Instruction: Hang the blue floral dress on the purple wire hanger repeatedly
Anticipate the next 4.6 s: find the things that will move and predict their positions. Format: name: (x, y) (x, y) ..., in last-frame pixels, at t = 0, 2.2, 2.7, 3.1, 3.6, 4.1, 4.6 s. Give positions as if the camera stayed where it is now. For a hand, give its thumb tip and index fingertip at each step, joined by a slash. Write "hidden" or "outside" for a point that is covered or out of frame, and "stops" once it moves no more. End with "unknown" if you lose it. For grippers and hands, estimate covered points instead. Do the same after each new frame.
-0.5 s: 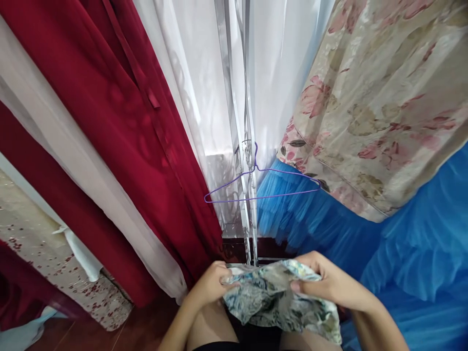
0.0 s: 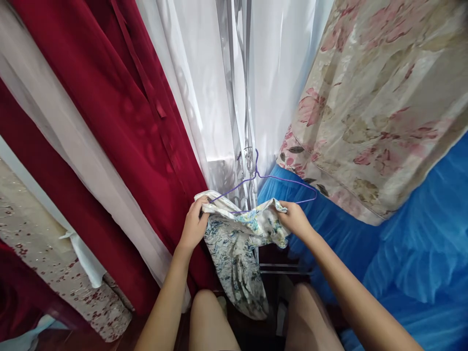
purple wire hanger: (257, 185) hidden hidden (241, 185) stops
right hand: (274, 207)/(272, 213) (321, 342)/(264, 276) (301, 326)/(274, 296) (262, 273)/(262, 277) (259, 274)/(264, 286) (249, 268)/(261, 285) (256, 242)/(256, 256)

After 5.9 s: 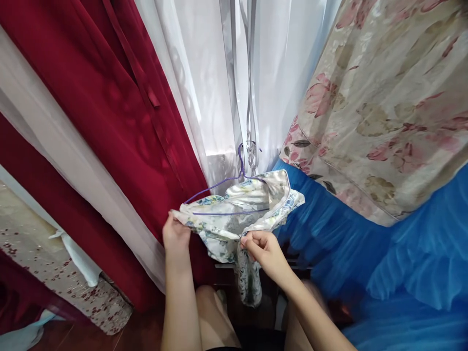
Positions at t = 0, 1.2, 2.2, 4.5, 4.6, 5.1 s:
blue floral dress: (241, 222) (302, 267) (251, 236) (261, 252) (265, 253) (257, 247)
purple wire hanger: (240, 183) (240, 183) (240, 183) (260, 185) stops
left hand: (173, 207)/(178, 213) (251, 290)/(252, 291) (196, 187)/(199, 184) (242, 278)/(240, 265) (244, 279)/(241, 268) (250, 282)/(245, 269)
right hand: (242, 236)/(246, 251) (323, 219)/(331, 224) (284, 201)/(272, 192) (327, 213)/(317, 218) (330, 218)/(321, 223) (282, 269)/(279, 282)

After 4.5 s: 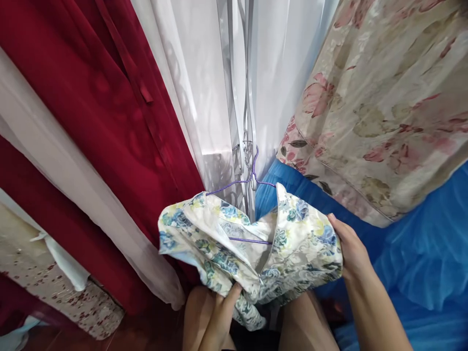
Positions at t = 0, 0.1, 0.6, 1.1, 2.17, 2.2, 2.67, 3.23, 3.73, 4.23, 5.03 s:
blue floral dress: (256, 253) (261, 254) (252, 248) (256, 241) (265, 252) (265, 252) (255, 224) (277, 231) (298, 246) (263, 319) (292, 287)
left hand: (236, 280)/(235, 266) (239, 281)/(236, 270) (245, 284)/(240, 270) (248, 284)/(237, 272) (250, 216)/(255, 207) (253, 211)/(259, 206) (190, 193)/(192, 193) (230, 232)/(231, 235) (278, 256)/(282, 259) (258, 264)/(264, 263) (237, 299)/(223, 301)
right hand: (323, 214)/(313, 219) (326, 218)/(317, 223) (277, 270)/(275, 284) (263, 271)/(266, 287) (261, 211)/(264, 223) (261, 211)/(265, 223) (252, 236)/(263, 249) (303, 252)/(301, 260) (299, 257)/(297, 262) unknown

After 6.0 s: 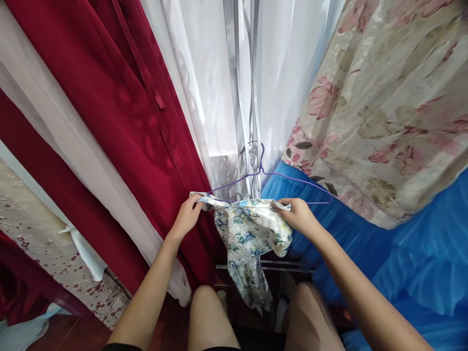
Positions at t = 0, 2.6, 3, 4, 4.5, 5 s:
blue floral dress: (247, 237) (269, 249) (267, 241) hidden hidden (248, 248)
purple wire hanger: (263, 180) (260, 182) (264, 176) hidden hidden (248, 185)
left hand: (204, 200)/(208, 202) (211, 198)/(212, 198) (194, 193)/(195, 187) unknown
right hand: (272, 205)/(272, 211) (334, 200)/(312, 207) (331, 205)/(323, 203) (331, 296)/(307, 295) (317, 285)/(299, 290) (258, 259)/(262, 274)

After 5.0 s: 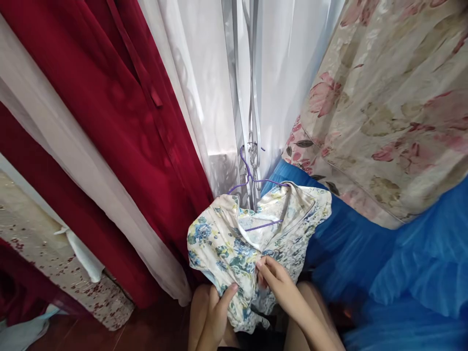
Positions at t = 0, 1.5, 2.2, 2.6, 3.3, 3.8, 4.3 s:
blue floral dress: (249, 249) (247, 243) (253, 239) (249, 235) (245, 236) (270, 228) (275, 236)
right hand: (259, 261)/(263, 276) (255, 229)/(259, 241) (259, 216)/(261, 225) (252, 227)/(258, 235) (244, 251)/(246, 258) (277, 255)/(282, 265) (292, 257)/(295, 271)

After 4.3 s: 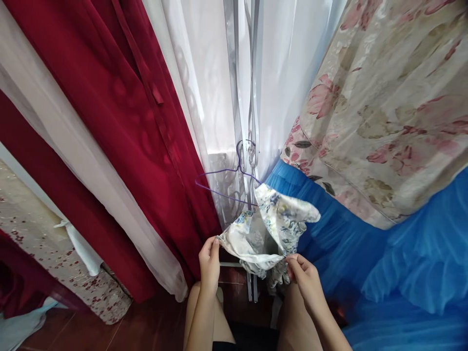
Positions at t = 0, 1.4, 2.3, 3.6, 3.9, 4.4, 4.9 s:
blue floral dress: (271, 234) (292, 317) (232, 239) (249, 250) (250, 249) (259, 246) (256, 240)
purple wire hanger: (238, 179) (238, 179) (238, 179) (245, 188) (243, 186) (243, 184) (242, 182)
left hand: (219, 239)/(221, 239) (252, 316)/(241, 310) (191, 200)/(195, 200) (210, 193)/(210, 188) (207, 194)/(206, 187) (205, 200)/(203, 192) (203, 218)/(198, 211)

